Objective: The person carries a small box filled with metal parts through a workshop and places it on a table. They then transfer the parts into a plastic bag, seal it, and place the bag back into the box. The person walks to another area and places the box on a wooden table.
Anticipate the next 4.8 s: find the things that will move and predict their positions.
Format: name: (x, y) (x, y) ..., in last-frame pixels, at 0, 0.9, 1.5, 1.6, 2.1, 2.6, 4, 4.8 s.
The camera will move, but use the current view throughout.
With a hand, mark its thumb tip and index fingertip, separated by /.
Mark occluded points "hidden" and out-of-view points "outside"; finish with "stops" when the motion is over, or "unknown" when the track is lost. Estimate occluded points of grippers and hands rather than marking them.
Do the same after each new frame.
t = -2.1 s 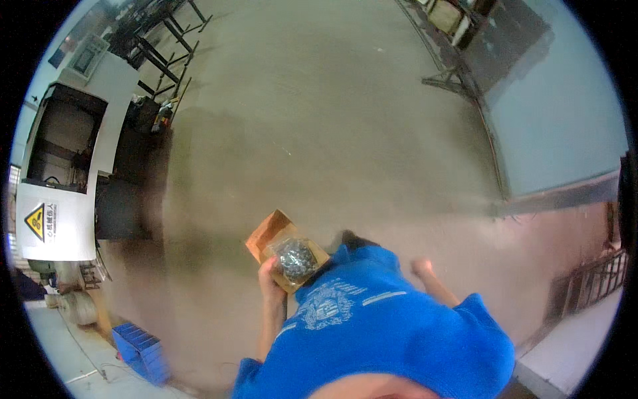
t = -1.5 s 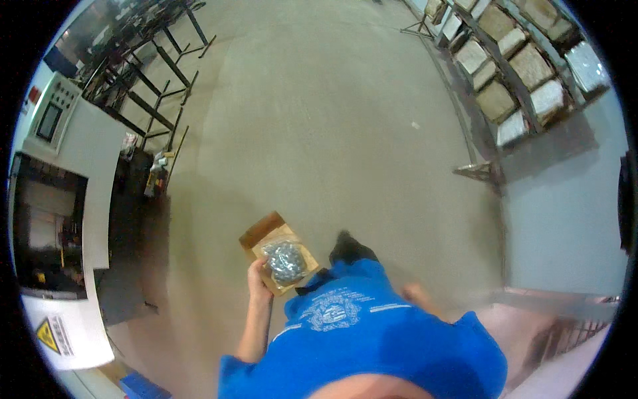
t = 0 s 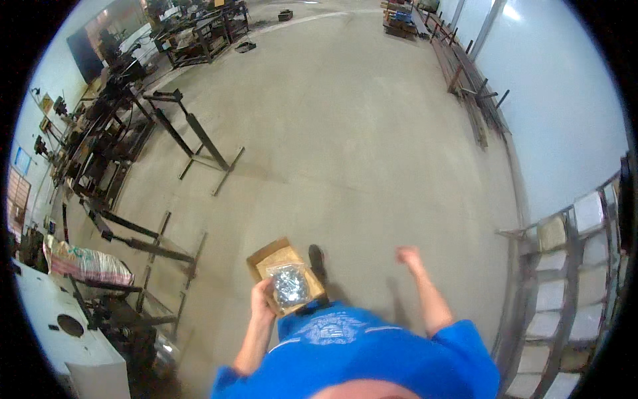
small brown cardboard box: (285, 276) (302, 66) (300, 20) (300, 17) (295, 8) outside outside outside
clear plastic bag of small metal parts: (289, 284) (305, 67) (301, 21) (302, 17) (296, 8) outside outside outside
left hand: (269, 278)/(275, 272) (294, 63)/(297, 66) (295, 19)/(297, 21) (295, 15)/(297, 18) (290, 7)/(292, 8) outside outside outside
right hand: (399, 254)/(397, 254) (370, 94)/(370, 96) (359, 72)/(361, 72) (357, 65)/(359, 64) (328, 16)/(327, 17) (333, 26)/(333, 26) outside outside

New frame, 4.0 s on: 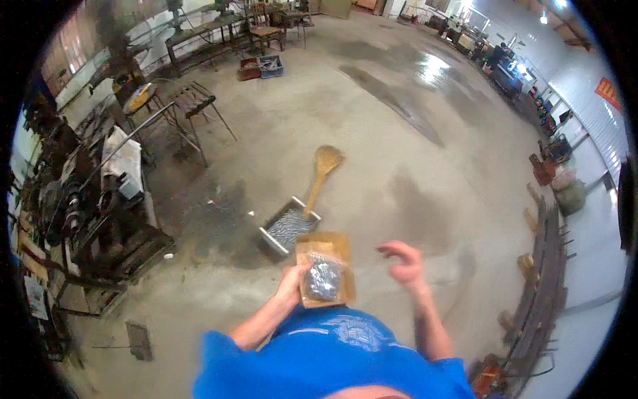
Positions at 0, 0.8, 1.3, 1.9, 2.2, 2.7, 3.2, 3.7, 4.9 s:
small brown cardboard box: (324, 269) (377, 108) (359, 61) (327, 36) (317, 29) (302, 20) (286, 22) (273, 28) (270, 28)
clear plastic bag of small metal parts: (323, 277) (377, 109) (359, 60) (331, 27) (319, 20) (306, 13) (288, 16) (275, 24) (272, 29)
left hand: (311, 262)/(317, 258) (369, 102)/(369, 105) (353, 56)/(354, 60) (322, 33)/(322, 37) (312, 25)/(313, 29) (298, 17)/(300, 20) (282, 20)/(283, 23) (271, 27)/(270, 31) (275, 29)/(274, 29)
right hand: (391, 270)/(385, 250) (377, 102)/(377, 103) (361, 54)/(359, 56) (333, 25)/(330, 26) (323, 18)/(319, 20) (309, 12)/(306, 13) (291, 15)/(289, 16) (278, 24)/(276, 24) (274, 28)/(272, 28)

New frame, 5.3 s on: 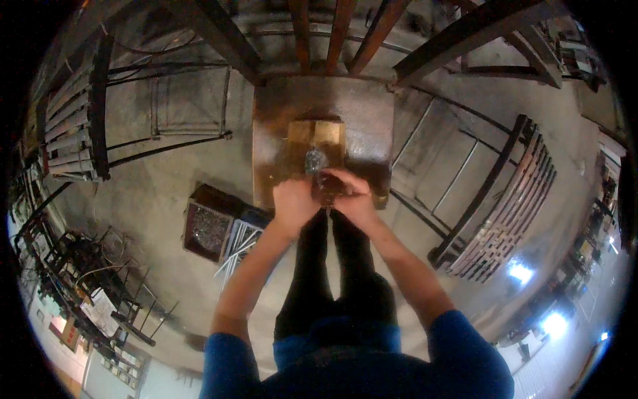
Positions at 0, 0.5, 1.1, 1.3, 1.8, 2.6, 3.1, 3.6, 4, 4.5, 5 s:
clear plastic bag of small metal parts: (316, 168) (316, 165) (318, 164) (318, 165) (331, 164) (331, 162) (332, 161) (332, 160) (332, 159) (340, 163) (342, 165)
left hand: (315, 190)/(311, 181) (316, 184)/(315, 180) (320, 182)/(318, 185) (321, 182)/(318, 184) (328, 181)/(327, 179) (344, 173)/(337, 169) (346, 173)/(338, 169) (346, 173)/(339, 171) (353, 172)/(339, 168) stops
right hand: (333, 197)/(325, 174) (340, 210)/(330, 190) (343, 204)/(330, 186) (343, 203)/(331, 184) (351, 196)/(342, 179) (351, 202)/(349, 180) (351, 204)/(346, 185) (352, 207)/(346, 188) (353, 207)/(350, 187) (362, 198)/(355, 176) (357, 198)/(352, 179)

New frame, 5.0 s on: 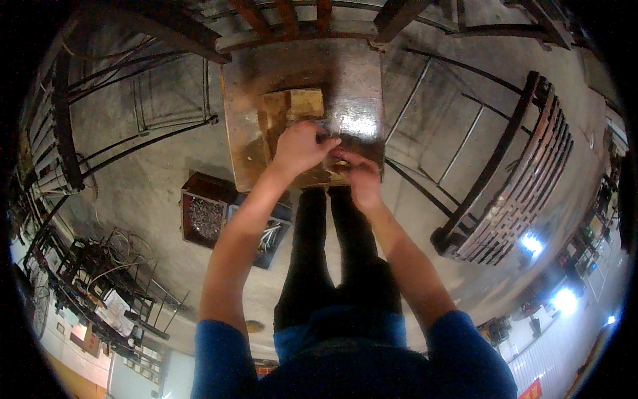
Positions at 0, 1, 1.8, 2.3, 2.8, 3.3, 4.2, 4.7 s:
clear plastic bag of small metal parts: (324, 138) (318, 134) (325, 138) (325, 138) (303, 139) (308, 147) (314, 142) (314, 141)
left hand: (338, 142)/(321, 142) (333, 143)/(327, 138) (332, 146)/(327, 145) (329, 146)/(326, 146) (305, 150)/(307, 149) (313, 154)/(314, 157) (307, 150)/(306, 146) (309, 153)/(309, 146)
right hand: (345, 174)/(338, 153) (348, 182)/(342, 164) (347, 174)/(339, 154) (349, 175)/(341, 156) (327, 169)/(318, 155) (345, 172)/(330, 158) (348, 173)/(335, 160) (345, 177)/(341, 165)

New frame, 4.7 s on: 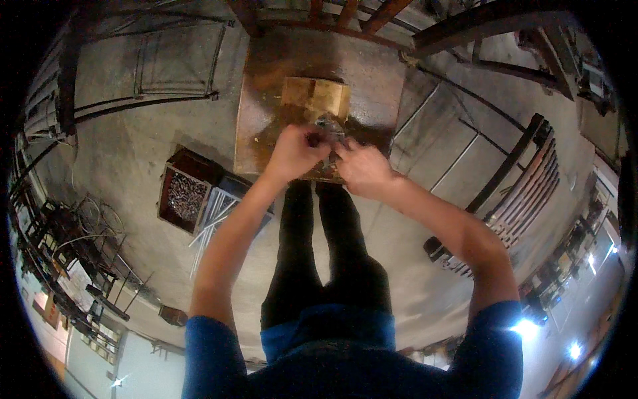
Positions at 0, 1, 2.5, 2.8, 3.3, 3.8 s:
clear plastic bag of small metal parts: (329, 135) (329, 141) (330, 139) (329, 138) (328, 138) (374, 176)
left hand: (323, 145)/(324, 138) (313, 168)/(324, 172) (313, 167)/(316, 174) (314, 168)/(317, 173) (310, 164)/(312, 165) (346, 242)/(357, 246)
right hand: (351, 176)/(348, 164) (348, 218)/(326, 190) (357, 172)/(349, 153) (351, 171)/(352, 156) (351, 178)/(350, 160) (355, 308)/(353, 282)

